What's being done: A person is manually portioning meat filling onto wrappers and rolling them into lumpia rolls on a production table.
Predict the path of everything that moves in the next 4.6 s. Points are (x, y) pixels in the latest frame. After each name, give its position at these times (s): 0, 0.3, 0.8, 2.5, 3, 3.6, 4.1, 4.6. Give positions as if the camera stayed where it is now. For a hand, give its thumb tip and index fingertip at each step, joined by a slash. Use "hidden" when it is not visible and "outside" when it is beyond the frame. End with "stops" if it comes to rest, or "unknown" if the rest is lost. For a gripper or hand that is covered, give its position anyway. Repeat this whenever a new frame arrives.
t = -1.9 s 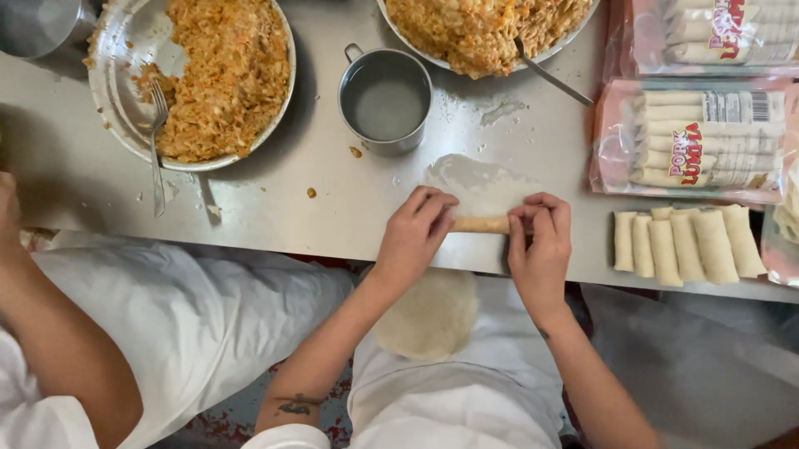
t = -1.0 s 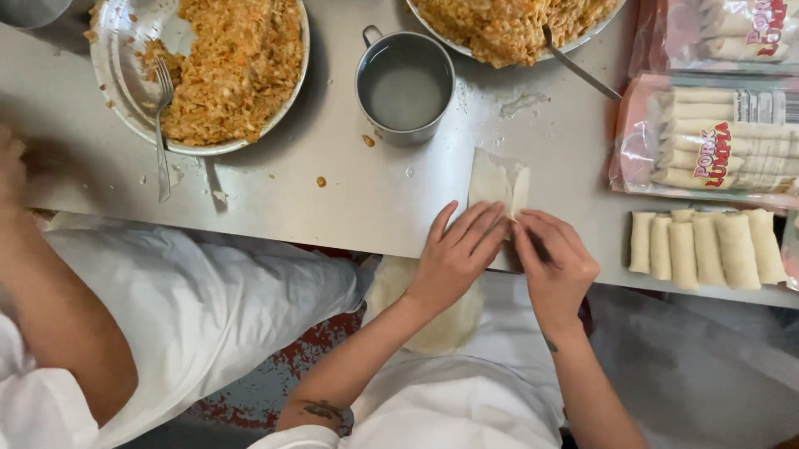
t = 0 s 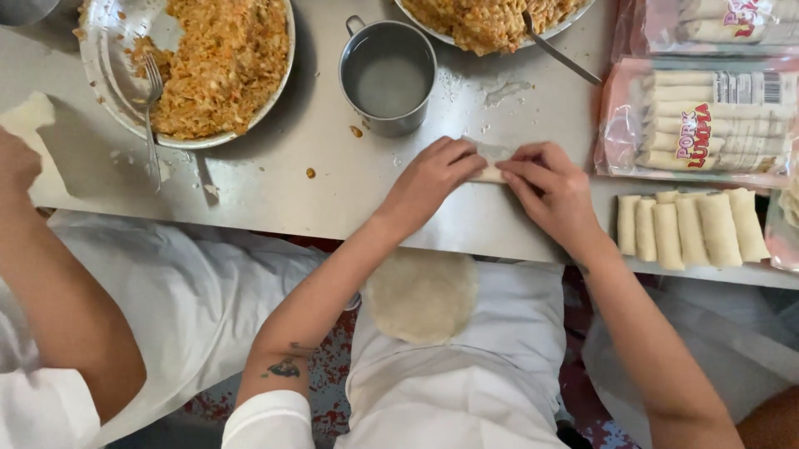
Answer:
lumpia wrapper roll: (491, 168) (491, 163) (490, 141) (500, 201) (501, 204) (499, 205) (483, 264) hidden
left hand: (479, 172)/(483, 160) (476, 173)/(482, 148) (487, 152)/(487, 135) (478, 207)/(492, 187) (480, 206)/(495, 187) (478, 209)/(486, 190) (475, 265)/(477, 240) (417, 286)/(421, 273)
right hand: (504, 172)/(504, 164) (500, 173)/(495, 148) (498, 153)/(494, 134) (498, 419)/(499, 400) unknown

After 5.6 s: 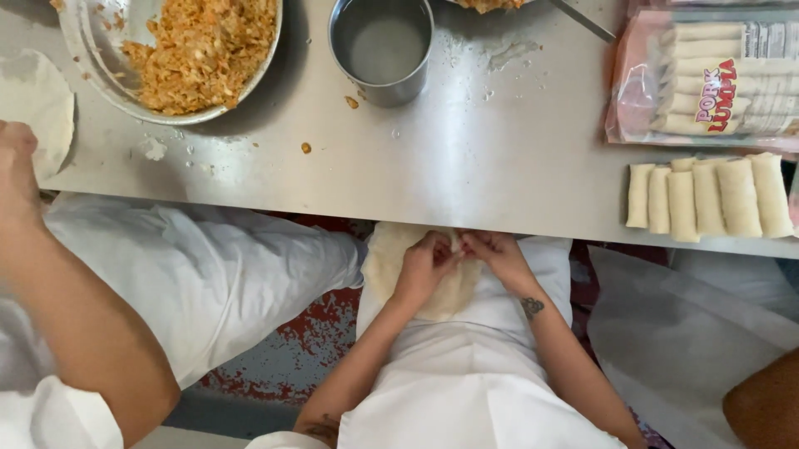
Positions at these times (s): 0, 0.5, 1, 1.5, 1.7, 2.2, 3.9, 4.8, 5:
lumpia wrapper roll: (422, 272) (431, 278) (441, 273) (440, 259) (443, 263) (398, 264) (429, 289) (493, 195) (491, 180)
left hand: (463, 257)/(448, 249) (456, 243)/(454, 242) (437, 248)/(427, 257) (413, 264)/(422, 238) (423, 282)/(423, 237) (353, 245)/(356, 241) (4, 114)/(13, 117) (458, 193)/(442, 187) (469, 167)/(462, 113)
right hand: (463, 237)/(461, 241) (456, 248)/(459, 240) (451, 254)/(464, 229) (451, 273)/(456, 233) (451, 287)/(462, 226) (463, 241)/(463, 234) (446, 289)/(424, 281) (537, 176)/(544, 185) (522, 151)/(529, 119)

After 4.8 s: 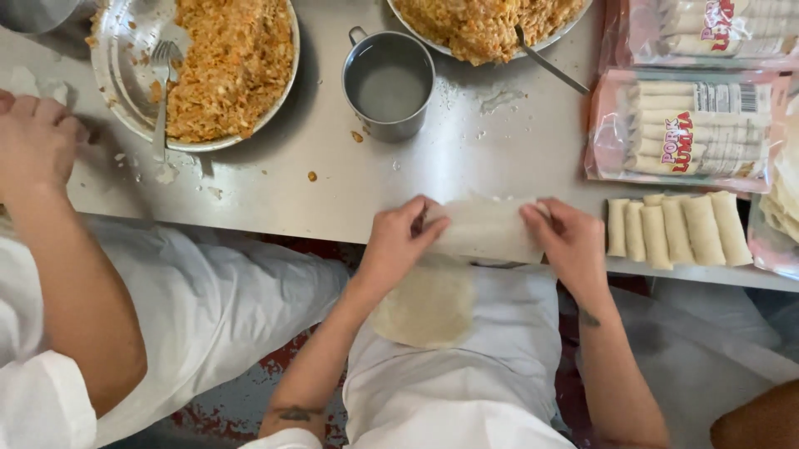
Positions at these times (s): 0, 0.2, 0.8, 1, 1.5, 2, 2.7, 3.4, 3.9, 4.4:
lumpia wrapper roll: (484, 229) (483, 216) (486, 218) (485, 227) (483, 211) (483, 207) (485, 208) (477, 209) (481, 216) (479, 216)
metal fork: (551, 66) (551, 66) (551, 66) (551, 66) (551, 66) (617, 23) (609, 44) (520, 242) (601, 75) (581, 59)
left hand: (451, 227)/(437, 221) (462, 203)/(457, 155) (500, 224)/(482, 201) (492, 240)/(483, 201) (476, 265)/(441, 196) (478, 244)/(457, 189) (482, 244)/(460, 191) (409, 244)/(436, 202) (438, 256)/(449, 214) (438, 256)/(448, 215)
right hand: (524, 213)/(530, 222) (511, 190)/(517, 162) (359, 137)/(369, 87) (391, 144)/(395, 95) (457, 203)/(434, 162) (638, 56)/(629, 48) (611, 60)/(602, 42) (525, 248)/(521, 243) (607, 83)/(606, 79) (589, 63)/(580, 57)

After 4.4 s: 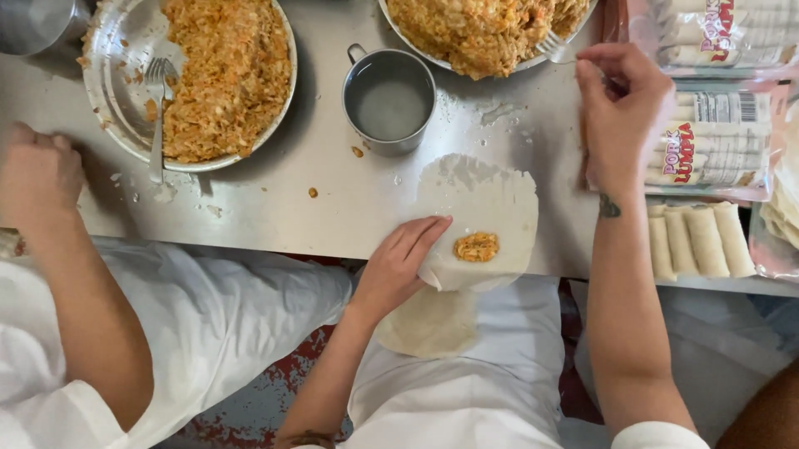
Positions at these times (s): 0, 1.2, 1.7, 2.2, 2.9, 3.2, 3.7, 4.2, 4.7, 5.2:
lumpia wrapper roll: (478, 221) (476, 222) (475, 222) (479, 204) (475, 226) (474, 225) (473, 222) (472, 221) (472, 204) (475, 210)
metal fork: (578, 62) (529, 232) (501, 243) (545, 81) (551, 84) stops
left hand: (438, 261)/(447, 221) (437, 277)/(446, 219) (441, 263)/(446, 220) (463, 203)/(469, 177) (472, 255)/(473, 221) (440, 235)/(447, 212) (445, 220)/(458, 207) (430, 231)/(399, 218) (476, 240)/(472, 231) (463, 237)/(464, 217)
right hand: (586, 65)/(577, 59) (533, 229)/(529, 222) (514, 247)/(510, 240) (533, 111)/(522, 90) (481, 250)/(483, 214) (505, 236)/(497, 222) (500, 216)/(500, 220) (521, 223)/(549, 231) (483, 226)/(484, 219) (484, 236)/(481, 214)

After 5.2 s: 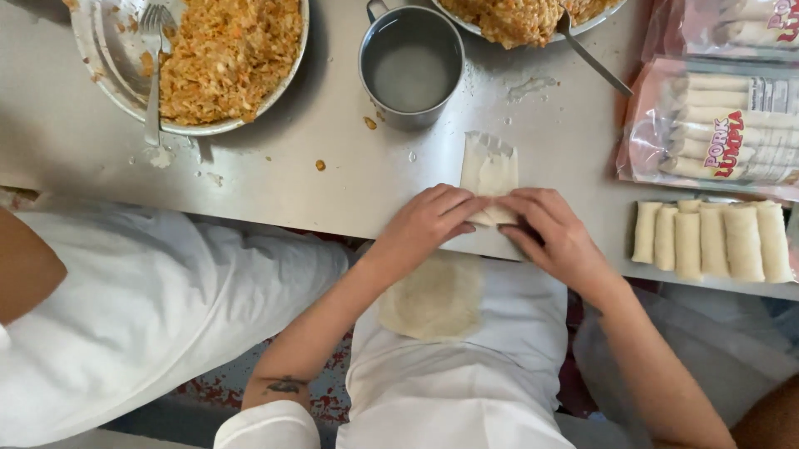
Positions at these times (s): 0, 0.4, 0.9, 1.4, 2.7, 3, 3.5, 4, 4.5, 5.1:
lumpia wrapper roll: (491, 197) (496, 182) (492, 162) (490, 144) (766, 248) stops
left hand: (477, 226)/(480, 205) (488, 200)/(489, 183) (484, 172)/(491, 146) (487, 156)/(491, 142) (441, 291)/(449, 269) (419, 266)/(405, 263) (444, 302)/(443, 278) (451, 300)/(450, 295) (465, 290)/(458, 277) (459, 281)/(460, 271)
right hand: (500, 227)/(499, 204) (501, 204)/(513, 179) (508, 171)/(511, 146) (502, 157)/(498, 142) (752, 259)/outside (473, 290)/(479, 283) (453, 259)/(458, 245) (473, 285)/(472, 284) (467, 292)/(475, 262) (460, 297)/(469, 264)

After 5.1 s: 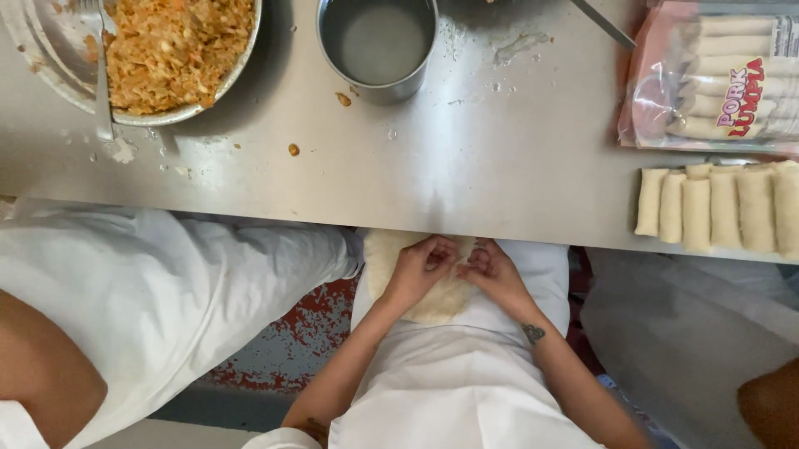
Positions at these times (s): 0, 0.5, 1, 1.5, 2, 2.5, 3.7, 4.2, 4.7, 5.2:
thin round lumpia wrapper: (431, 281) (432, 279) (432, 278) (430, 278) (289, 277) (472, 270) (495, 195) (479, 176) (480, 173) (488, 175)
metal fork: (602, 21) (602, 21) (602, 21) (602, 21) (602, 21) (602, 21) (602, 21) (602, 21) (602, 21) outside
left hand: (455, 260)/(456, 249) (446, 247)/(437, 242) (440, 226)/(429, 220) (402, 236)/(399, 240) (263, 264)/(266, 270) (429, 254)/(404, 250) (494, 192)/(462, 147) (491, 233)/(440, 158) (530, 254)/(490, 160) (502, 197)/(480, 133)
right hand: (458, 275)/(466, 241) (455, 264)/(462, 244) (455, 241)/(463, 235) (446, 235)/(457, 237) (458, 233)/(463, 236) (530, 232)/(541, 221) (350, 101)/(361, 34) (483, 138)/(477, 81) (542, 167)/(545, 111) (605, 16)/(604, 4)

